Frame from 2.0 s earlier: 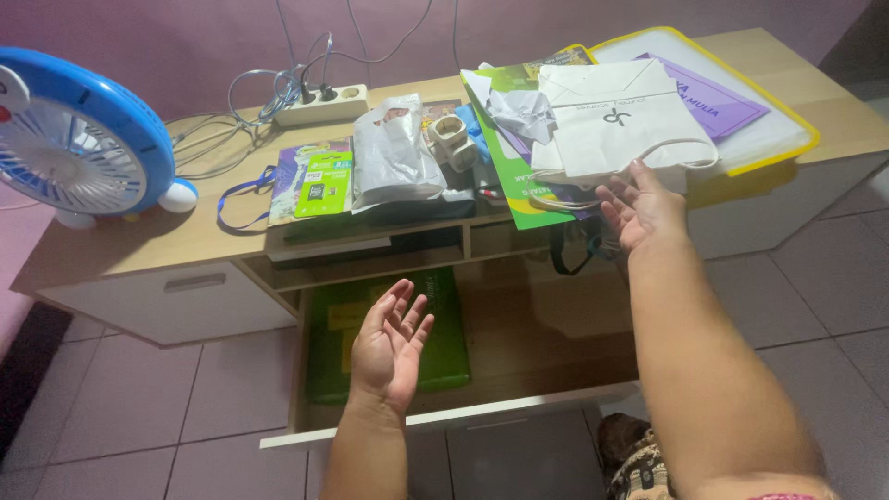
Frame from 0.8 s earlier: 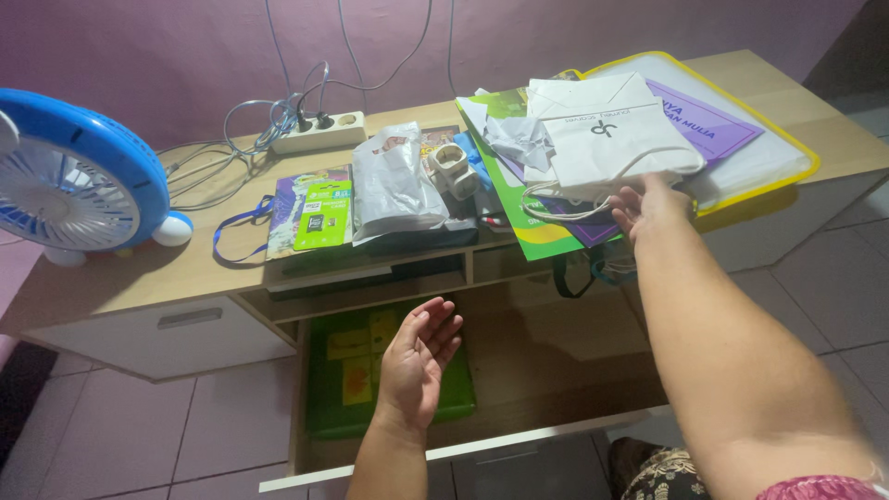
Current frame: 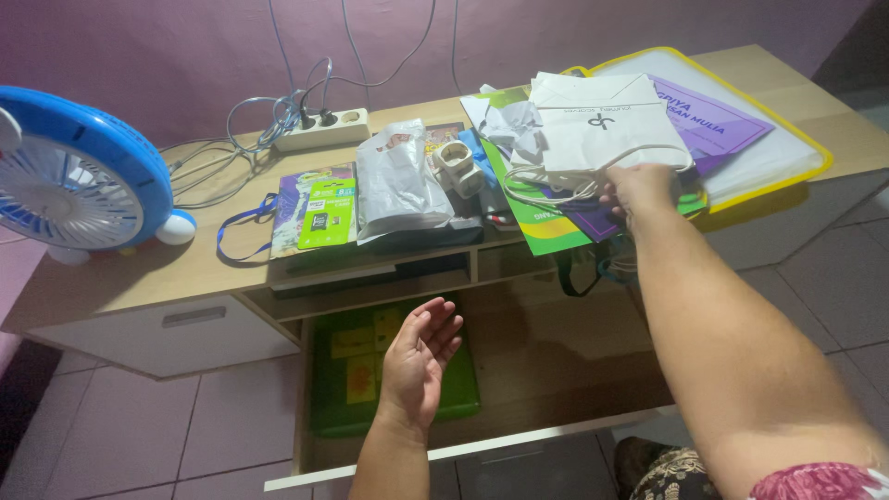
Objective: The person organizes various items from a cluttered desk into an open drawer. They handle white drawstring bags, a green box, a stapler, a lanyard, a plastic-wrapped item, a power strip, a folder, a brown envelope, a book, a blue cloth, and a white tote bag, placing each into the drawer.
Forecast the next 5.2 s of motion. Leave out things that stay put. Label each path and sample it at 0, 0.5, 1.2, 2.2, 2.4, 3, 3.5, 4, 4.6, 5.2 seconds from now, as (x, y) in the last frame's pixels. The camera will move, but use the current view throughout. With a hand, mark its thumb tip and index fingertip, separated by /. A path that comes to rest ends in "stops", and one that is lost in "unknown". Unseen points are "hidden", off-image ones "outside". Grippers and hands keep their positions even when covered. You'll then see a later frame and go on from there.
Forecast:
white paper bag with rope handles: (606, 125) (613, 126) (497, 170) (430, 267) (433, 266) (434, 269) hidden hidden hidden hidden
white paper bag with rope handles: hidden hidden (609, 129) (591, 127) (614, 101) (639, 48) (441, 265) (429, 270) stops
left hand: (422, 315)/(441, 301) (420, 317)/(437, 303) (381, 303)/(412, 288) (410, 318)/(398, 286) (413, 316)/(399, 282) (408, 318)/(400, 287) (385, 310)/(405, 288) (402, 310)/(415, 297) stops
right hand: (607, 172)/(613, 178) (650, 170)/(709, 164) (584, 221)/(594, 187) (606, 171)/(640, 167) (637, 144)/(670, 127) (697, 84)/(743, 11) (517, 273)/(514, 235) (639, 131)/(685, 135) (675, 158)/(680, 147) (642, 147)/(662, 151)

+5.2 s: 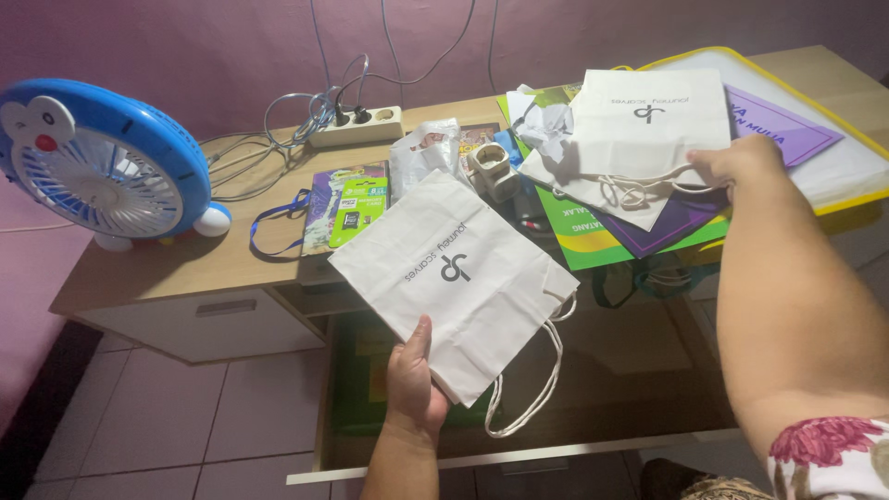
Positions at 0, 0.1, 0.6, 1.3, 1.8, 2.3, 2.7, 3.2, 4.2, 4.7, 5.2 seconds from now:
white paper bag with rope handles: (650, 125) (671, 114) (534, 115) (450, 284) (452, 286) (456, 288) (462, 290) hidden hidden hidden hidden
white paper bag with rope handles: (600, 189) (600, 189) (600, 189) (600, 189) (625, 147) (614, 100) (632, 80) (451, 312) (492, 367) (478, 385) (461, 361)
left hand: (423, 318)/(441, 303) (425, 318)/(443, 302) (408, 311)/(443, 290) (413, 314)/(444, 297) (412, 312)/(445, 294) (411, 311)/(448, 291) (403, 319)/(446, 295) (409, 328)/(444, 302) (402, 342)/(433, 336) (411, 353)/(410, 368) (424, 406)/(419, 419)
right hand: (685, 154)/(706, 159) (723, 142)/(734, 148) (653, 141)/(645, 99) (587, 200)/(628, 141) (601, 193)/(613, 186) (687, 110)/(692, 115) (754, 105)/(747, 121) (531, 333)/(513, 317) (562, 358)/(555, 331) (534, 400)/(527, 366) (501, 375)/(501, 365)

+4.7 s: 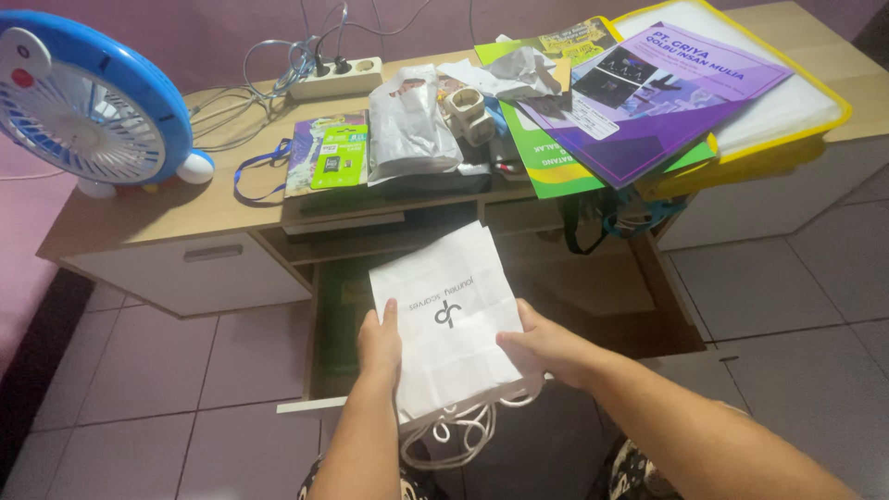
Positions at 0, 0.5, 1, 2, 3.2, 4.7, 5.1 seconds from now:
white paper bag with rope handles: (447, 319) (440, 313) (398, 322) (431, 312) (445, 360) hidden hidden
flat green box: (344, 319) (344, 319) (344, 319) (344, 319) (374, 284) (387, 316) (388, 317)
left hand: (390, 305)/(390, 322) (404, 359)/(400, 372) (368, 350)/(374, 351) (392, 360)/(407, 369) (372, 320)/(395, 321) (384, 367)/(407, 363) (382, 370)/(405, 366)
right hand: (502, 337)/(497, 311) (477, 327)/(478, 320) (443, 313)/(445, 307) (469, 324)/(474, 329) (472, 345)/(475, 347) (449, 305)/(448, 301) (445, 320)/(454, 284)

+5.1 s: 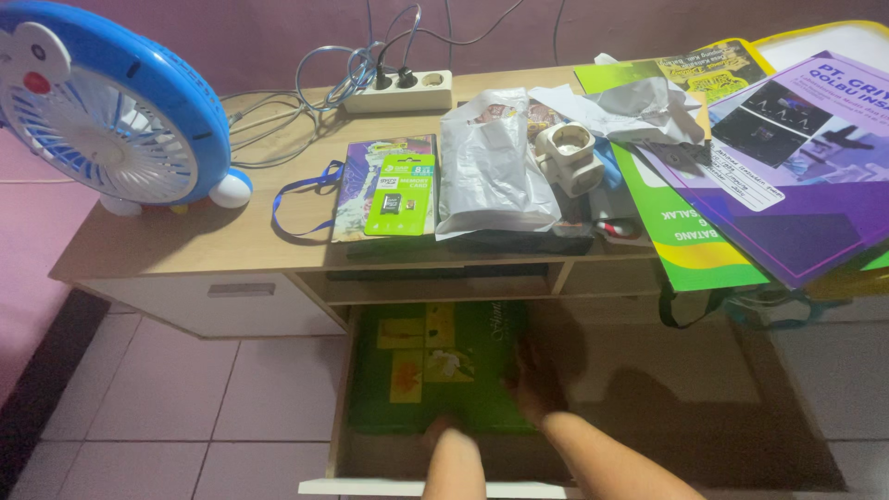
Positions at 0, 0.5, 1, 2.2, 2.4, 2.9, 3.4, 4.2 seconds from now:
green memory card pack: (400, 196) (400, 196) (400, 196) (400, 196) (400, 200) (394, 214) (419, 326) (430, 323)
left hand: (424, 414)/(449, 409) (414, 391)/(436, 392) (544, 382)/(594, 382) (420, 347)/(429, 335) (410, 348)/(425, 337) (405, 342)/(420, 329) (386, 341)/(386, 332) (340, 362)/(340, 351)
right hand: (507, 375)/(520, 333) (514, 389)/(520, 354) (581, 372)/(568, 363) (434, 242)/(433, 202) (396, 267)/(403, 202) (421, 241)/(408, 225) (481, 339)/(469, 301) (438, 344)/(446, 323)

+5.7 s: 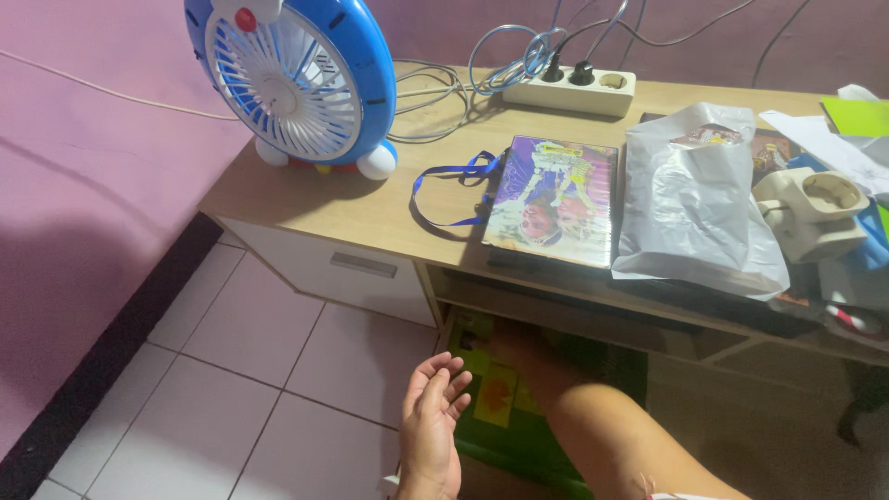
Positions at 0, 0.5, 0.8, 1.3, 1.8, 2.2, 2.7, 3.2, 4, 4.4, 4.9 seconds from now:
purple illustrated DVD case: (554, 199) (554, 199) (559, 196) (538, 253) (485, 374) (515, 407) (538, 364) (521, 359) (543, 405) stops
black and gray hand grip exerciser: hidden hidden hidden hidden (547, 214) (547, 214) (547, 214) (547, 214) (547, 214) (541, 207) (558, 192)
left hand: (441, 370)/(448, 355) (442, 368)/(447, 354) (427, 358)/(428, 343) (425, 340)/(445, 326) (423, 361)/(433, 354) (460, 385)/(446, 371) (474, 389)/(455, 373) (473, 389)/(456, 373) (441, 369)/(437, 349) (438, 368)/(434, 352) (447, 355)/(457, 342)
right hand: (486, 344)/(488, 321) (487, 361)/(482, 343) (546, 262)/(540, 209) (538, 297)/(525, 266) (505, 493)/(490, 461) (546, 464)/(563, 435) (544, 385)/(570, 367) (524, 376)/(552, 345) (544, 283)/(543, 266) (551, 255)/(537, 212) (571, 247)/(594, 190)

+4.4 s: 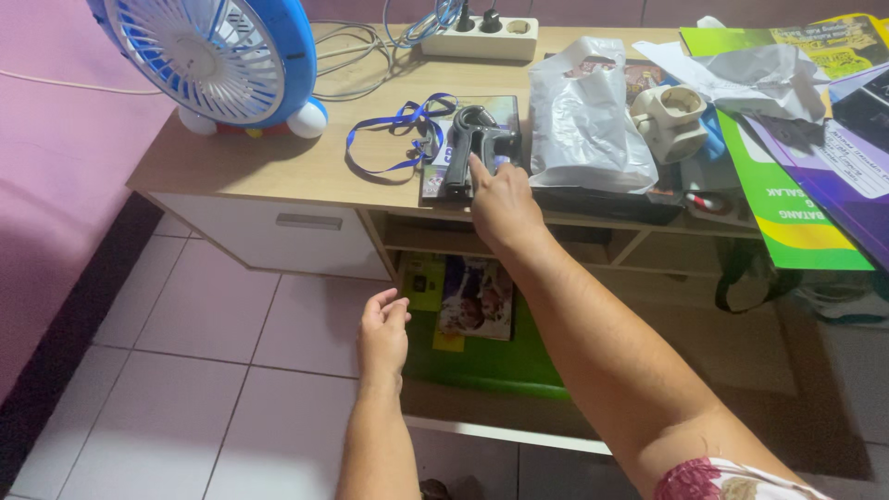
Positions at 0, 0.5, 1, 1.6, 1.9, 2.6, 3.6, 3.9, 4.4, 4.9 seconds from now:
black and gray hand grip exerciser: (474, 147) (483, 128) (424, 307) (474, 302) (457, 369) (432, 389) (452, 403) (452, 403) hidden hidden
ID badge with blue lanyard: (428, 143) (428, 143) (428, 143) (428, 143) (428, 143) (428, 143) (471, 167) (489, 227) outside outside
left hand: (401, 304)/(397, 293) (408, 289)/(416, 279) (380, 280)/(409, 274) (367, 278)/(380, 273) (343, 296)/(364, 286) (369, 294)/(390, 287) (379, 291)/(399, 283) (419, 279)/(427, 268) (523, 326)/(529, 299) (551, 328)/(564, 313)
right hand: (488, 189)/(472, 153) (501, 178)/(513, 123) (469, 352)/(449, 302) (492, 355)/(504, 301) (491, 407)/(478, 357) (452, 415)/(444, 378) (448, 214)/(466, 165) (476, 233)/(468, 216) (581, 341)/(573, 306) (621, 315)/(573, 327)

